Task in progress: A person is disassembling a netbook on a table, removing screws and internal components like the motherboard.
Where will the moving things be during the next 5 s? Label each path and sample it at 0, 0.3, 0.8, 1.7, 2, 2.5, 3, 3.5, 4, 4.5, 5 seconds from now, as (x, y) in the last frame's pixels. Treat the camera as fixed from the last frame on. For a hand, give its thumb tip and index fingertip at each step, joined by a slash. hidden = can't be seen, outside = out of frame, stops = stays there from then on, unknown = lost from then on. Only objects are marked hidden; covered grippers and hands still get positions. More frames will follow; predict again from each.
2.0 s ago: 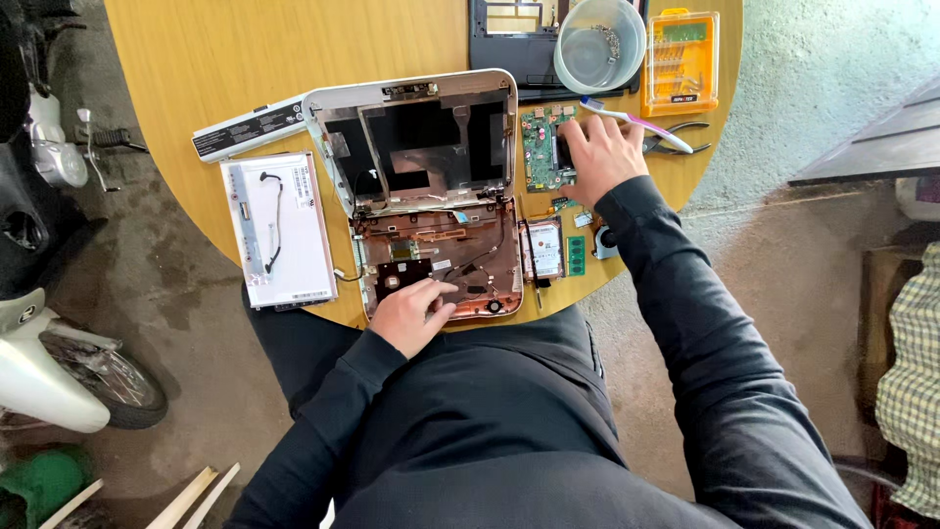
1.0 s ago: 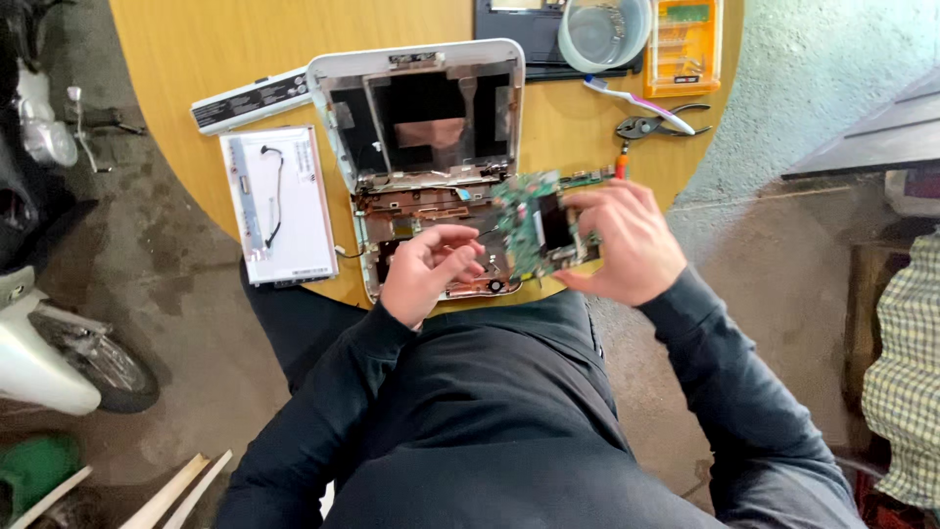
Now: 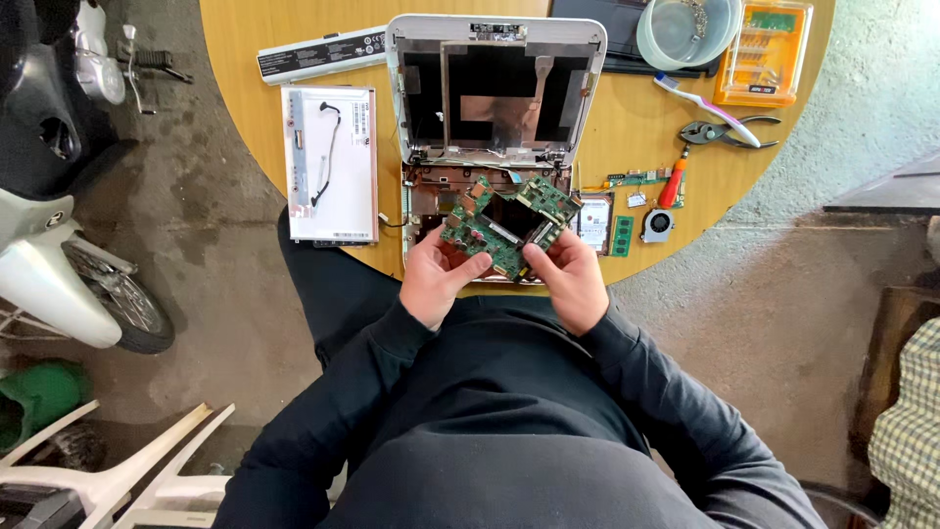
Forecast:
green motherboard: (508, 225) (511, 241) (466, 275) (383, 252) (433, 245) (445, 237) (449, 239) (447, 236) stops
left hand: (488, 253)/(474, 226) (471, 262)/(456, 242) (429, 306)/(421, 299) (341, 283)/(338, 277) (393, 268)/(391, 260) (411, 259)/(408, 254) (415, 259)/(414, 255) (413, 259)/(408, 254) (407, 255)/(406, 248) (395, 227)/(396, 218) (385, 229)/(383, 223)
right hand: (534, 251)/(537, 247) (534, 258)/(553, 266) (496, 286)/(510, 277) (494, 248)/(492, 241) (491, 261)/(490, 249) (461, 275)/(463, 232) (472, 255)/(479, 239) (481, 243)/(488, 222) (486, 244)/(489, 227) (487, 240)/(489, 223) (475, 249)/(488, 219)

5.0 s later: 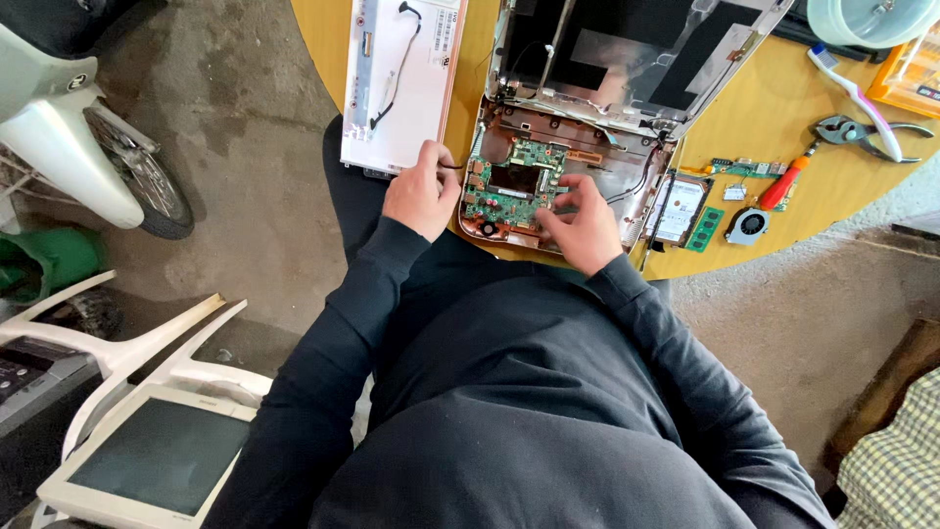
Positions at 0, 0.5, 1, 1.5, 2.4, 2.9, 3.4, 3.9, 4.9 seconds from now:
left hand: (447, 173)/(446, 165) (463, 198)/(448, 167) (461, 186)/(454, 158) (467, 200)/(465, 181) (465, 207)/(457, 189) (456, 201)/(449, 193) (469, 198)/(449, 205) (469, 198)/(455, 198) (471, 199)/(458, 185)
right hand: (539, 215)/(561, 183) (548, 221)/(565, 170) (569, 220)/(572, 198) (553, 236)/(561, 233) (533, 225)/(533, 194) (521, 223)/(527, 190) (543, 231)/(559, 212) (542, 227)/(546, 191) (525, 191)/(521, 176)

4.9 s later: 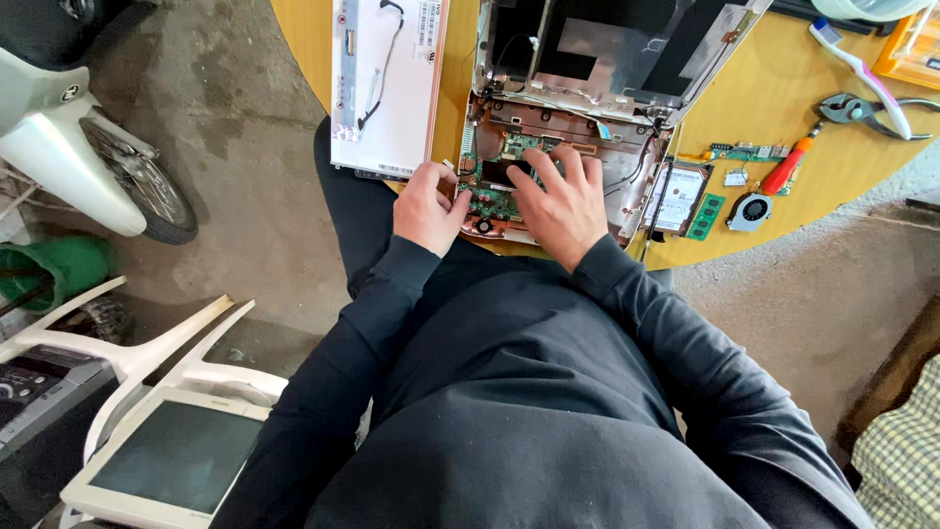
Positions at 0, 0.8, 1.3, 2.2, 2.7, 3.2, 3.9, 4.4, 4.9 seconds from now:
left hand: (466, 196)/(452, 183) (483, 198)/(471, 183) (510, 218)/(507, 161) (505, 217)/(501, 158) stops
right hand: (519, 186)/(514, 171) (565, 183)/(565, 165) (552, 220)/(554, 201) (558, 166)/(562, 160) stops

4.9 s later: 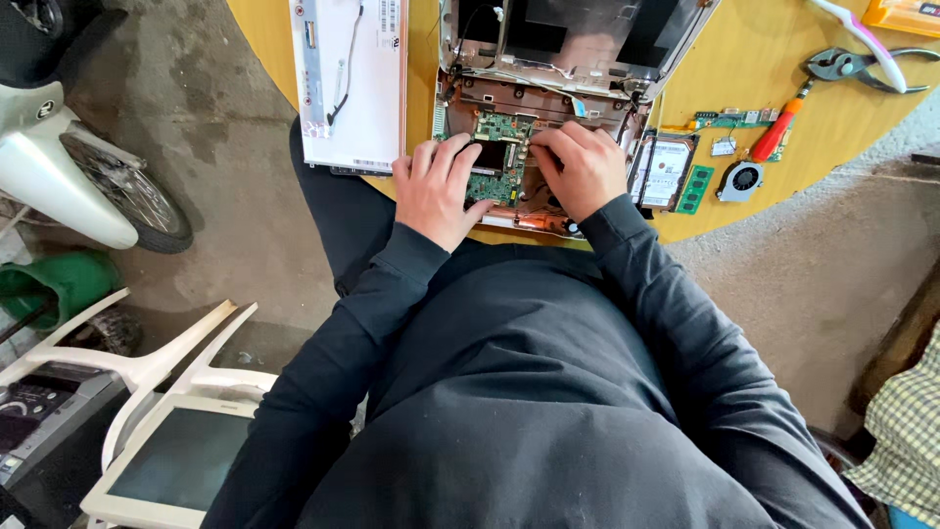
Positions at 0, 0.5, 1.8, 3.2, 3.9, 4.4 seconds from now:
orange-handled screwdriver: (777, 126) (777, 126) (777, 126) (781, 130) (813, 92) (825, 20)
left hand: (486, 202)/(478, 147) (485, 202)/(479, 149) (451, 197)/(433, 174) (465, 213)/(459, 207) stops
right hand: (536, 143)/(537, 143) (533, 143)/(535, 143) (648, 213)/(647, 204) (762, 145)/(778, 164) (808, 48)/(773, 98) outside

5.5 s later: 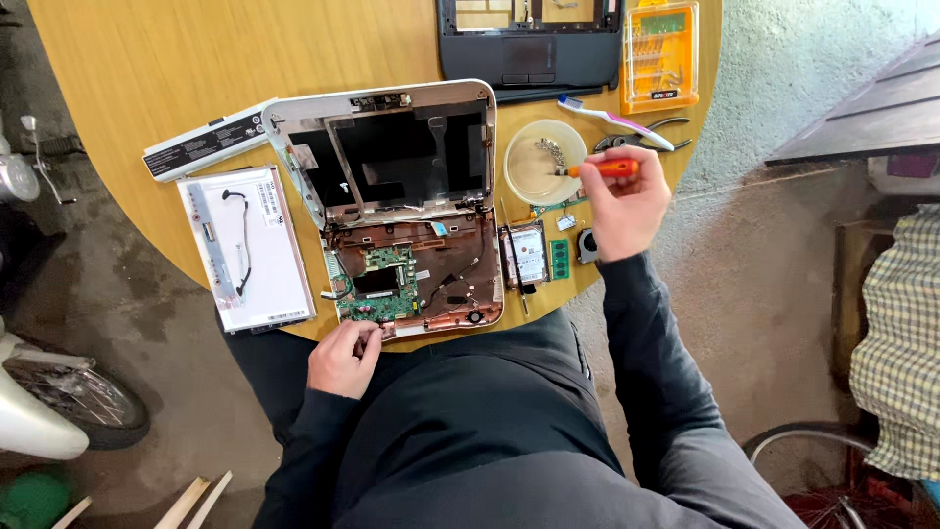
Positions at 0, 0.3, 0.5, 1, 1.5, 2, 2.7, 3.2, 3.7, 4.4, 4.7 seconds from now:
orange-handled screwdriver: (604, 169) (585, 156) (581, 151) (572, 149) (595, 153) (599, 157) (583, 181) (589, 173) (596, 170) (602, 168) (598, 155)
left hand: (376, 330)/(375, 331) (377, 331)/(374, 331) (377, 330)/(375, 331) (376, 330)/(374, 331) (379, 329)/(376, 329) (378, 328)/(375, 330) (381, 327)/(376, 328) (377, 329)/(374, 330) (415, 318)/(409, 319) (545, 185)/(537, 184) (534, 191)/(526, 185)
right hand: (577, 164)/(603, 153) (579, 152)/(587, 143) (574, 148)/(582, 139) (565, 147)/(573, 139) (605, 143)/(607, 139) (611, 148)/(612, 142) (616, 170)/(601, 170) (583, 164)/(593, 160) (612, 154)/(608, 154) (615, 154)/(611, 155) (588, 149)/(597, 145)

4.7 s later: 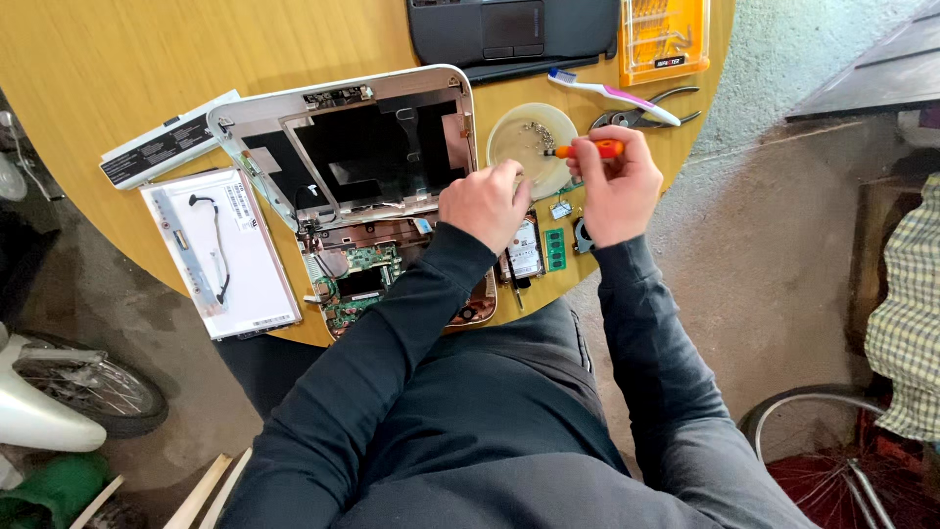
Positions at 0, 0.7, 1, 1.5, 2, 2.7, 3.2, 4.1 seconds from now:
orange-handled screwdriver: (590, 150) (570, 145) (567, 145) (566, 156) (447, 253) (387, 247) (382, 245) (378, 247)
left hand: (525, 184)/(517, 176) (503, 207)/(493, 196) (466, 245)/(461, 236) (414, 309)/(411, 303) (363, 317)/(359, 326) (371, 297)/(344, 276) (378, 297)/(343, 274) (364, 288)/(331, 269)
right hand: (581, 139)/(590, 134) (557, 138)/(568, 131) (554, 137)/(565, 132) (558, 150)/(566, 143) (454, 242)/(461, 236) (379, 243)/(387, 233) (374, 242)/(384, 232) (372, 245)/(377, 237)

